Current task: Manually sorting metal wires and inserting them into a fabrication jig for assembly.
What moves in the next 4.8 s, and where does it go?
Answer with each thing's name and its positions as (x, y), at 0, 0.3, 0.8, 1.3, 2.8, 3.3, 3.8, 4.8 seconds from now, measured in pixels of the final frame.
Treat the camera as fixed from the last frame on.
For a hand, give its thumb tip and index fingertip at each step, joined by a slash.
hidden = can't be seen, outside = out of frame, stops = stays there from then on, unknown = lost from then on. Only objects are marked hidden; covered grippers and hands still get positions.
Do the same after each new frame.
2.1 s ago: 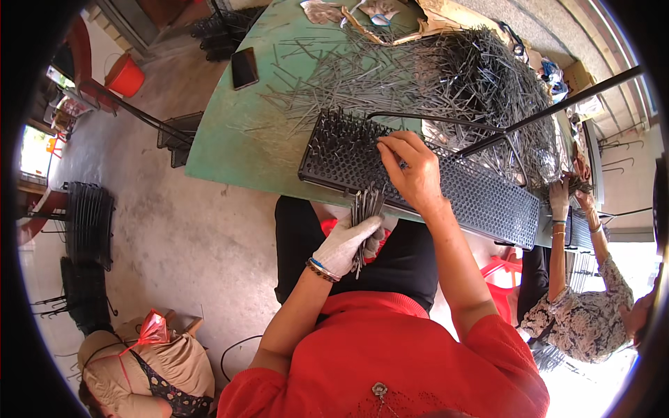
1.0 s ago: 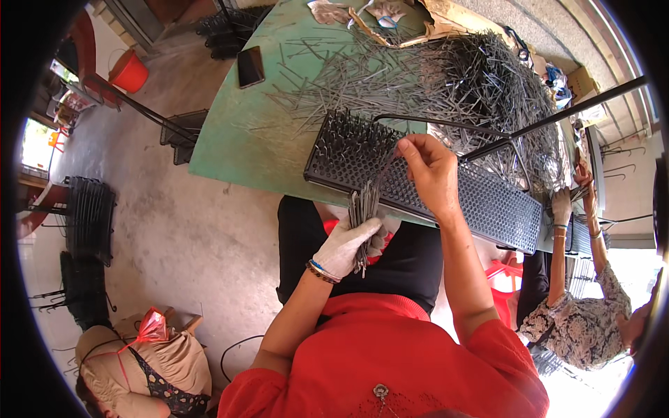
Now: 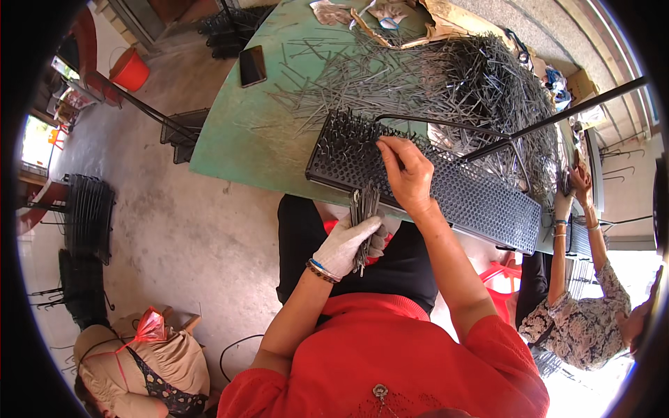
thin metal wire: hidden hidden (374, 191) (384, 157) hidden hidden hidden hidden
right hand: (384, 146)/(386, 138) (378, 155)/(378, 146) (382, 167)/(383, 165) (395, 140)/(398, 134) (386, 149)/(389, 147) (385, 140)/(389, 135) (385, 143)/(387, 136) (370, 156)/(370, 146)

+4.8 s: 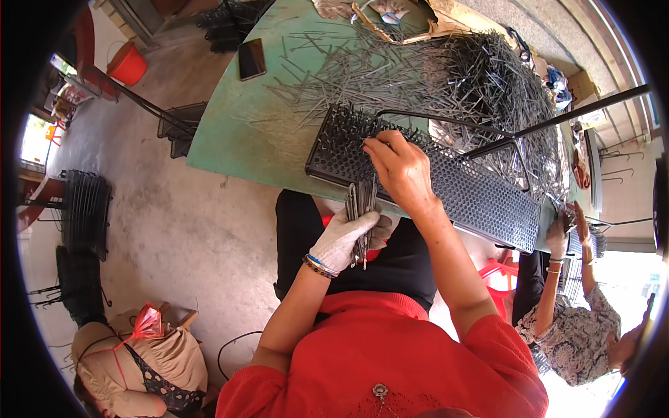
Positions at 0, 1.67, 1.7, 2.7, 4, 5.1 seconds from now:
left hand: (374, 213)/(380, 215) (374, 212)/(381, 208) (374, 212)/(381, 208) (373, 212)/(379, 210) (365, 202)/(373, 196) (373, 214)/(378, 212)
right hand: (372, 151)/(372, 141) (393, 144)/(396, 137) (393, 144)/(396, 137) (394, 144)/(396, 139) (390, 237)/(382, 228) (360, 145)/(362, 132)

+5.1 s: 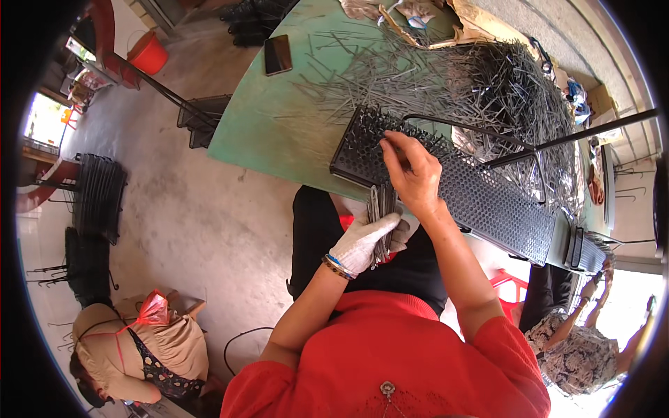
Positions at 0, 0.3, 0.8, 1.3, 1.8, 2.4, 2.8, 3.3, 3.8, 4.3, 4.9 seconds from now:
thin metal wire: hidden hidden hidden (389, 195) (399, 166) (394, 154) hidden hidden hidden hidden hidden
right hand: (385, 147)/(389, 134) (379, 150)/(381, 140) (383, 157)/(387, 148) (395, 182)/(397, 178) (413, 148)/(413, 145) (406, 143)/(408, 135) (405, 146)/(406, 137) (403, 146)/(407, 138) (392, 150)/(396, 143) (397, 146)/(400, 138) (384, 153)/(387, 144)

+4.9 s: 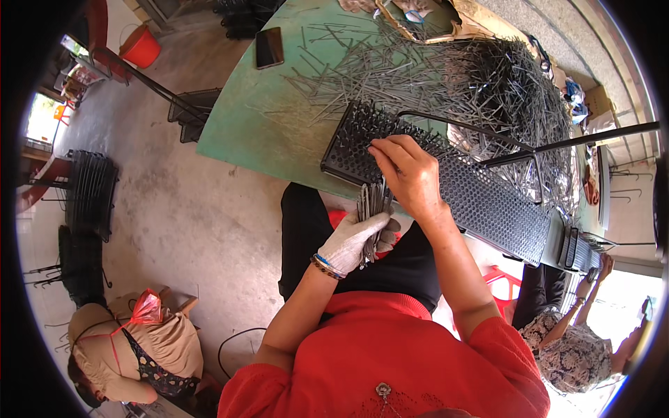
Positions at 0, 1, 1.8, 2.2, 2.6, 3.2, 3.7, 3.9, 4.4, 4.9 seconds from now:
bundle of metal wires: (371, 216) (369, 212) (366, 217) (364, 217) (365, 216) (359, 213) (360, 215) (358, 214) (348, 215) (353, 217)
thin metal wire: hidden hidden hidden hidden hidden hidden (369, 194) (368, 164) hidden hidden
left hand: (384, 214)/(389, 217) (379, 211)/(390, 211) (380, 214)/(387, 215) (377, 215)/(384, 212) (377, 215)/(383, 213) (372, 212)/(380, 208) (371, 215)/(380, 210) (369, 215)/(376, 211) stops
right hand: (378, 152)/(381, 143) (388, 168)/(390, 161) (386, 138)/(387, 130) (369, 146)/(369, 133) (371, 146)/(369, 135) (372, 170)/(376, 166) (367, 169)/(369, 169) (370, 142)/(372, 141) (349, 122)/(352, 115) (339, 141)/(340, 132)

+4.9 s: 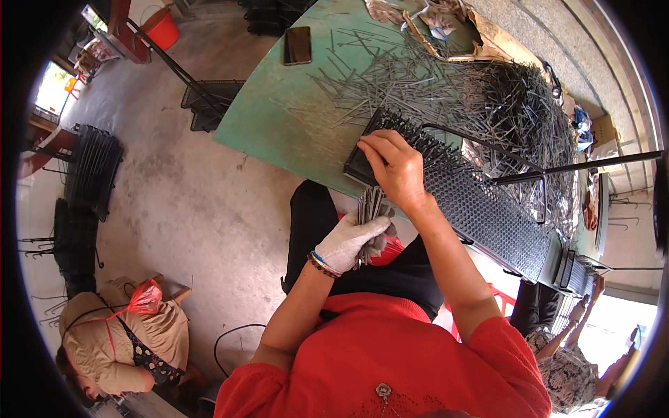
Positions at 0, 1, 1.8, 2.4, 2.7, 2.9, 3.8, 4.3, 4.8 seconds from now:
left hand: (384, 219)/(388, 220) (379, 214)/(385, 222) (373, 209)/(379, 216) (373, 211)/(380, 213) (376, 208)/(384, 209) (376, 210)/(383, 213) (378, 215)/(384, 216) stops
right hand: (366, 145)/(368, 137) (369, 150)/(372, 140) (389, 136)/(393, 133) (373, 152)/(378, 144) (379, 177)/(383, 172) (388, 166)/(389, 165) (391, 144)/(396, 137) (387, 150)/(389, 142) (384, 152)/(386, 145)

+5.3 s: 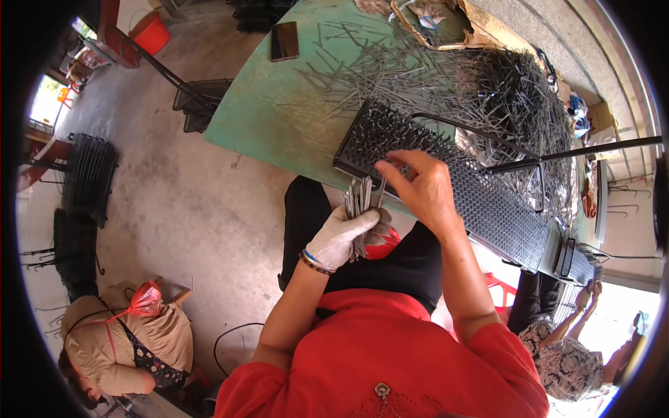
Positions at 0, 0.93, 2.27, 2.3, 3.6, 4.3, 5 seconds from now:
bundle of metal wires: (359, 213) (361, 214) (375, 220) (375, 219) (349, 223) stops
thin metal wire: hidden (382, 156) (385, 186) (386, 185) (375, 189) hidden hidden
left hand: (375, 213)/(382, 208) (371, 204)/(379, 204) (386, 213)/(393, 214) (387, 213)/(394, 215) (361, 217)/(366, 217) (370, 222)/(377, 221) (368, 218)/(372, 220)
right hand: (385, 166)/(390, 157) (400, 139)/(398, 133) (389, 180)/(389, 168) (388, 181)/(389, 169) (383, 152)/(386, 144) (401, 143)/(402, 134) (377, 156)/(380, 147)

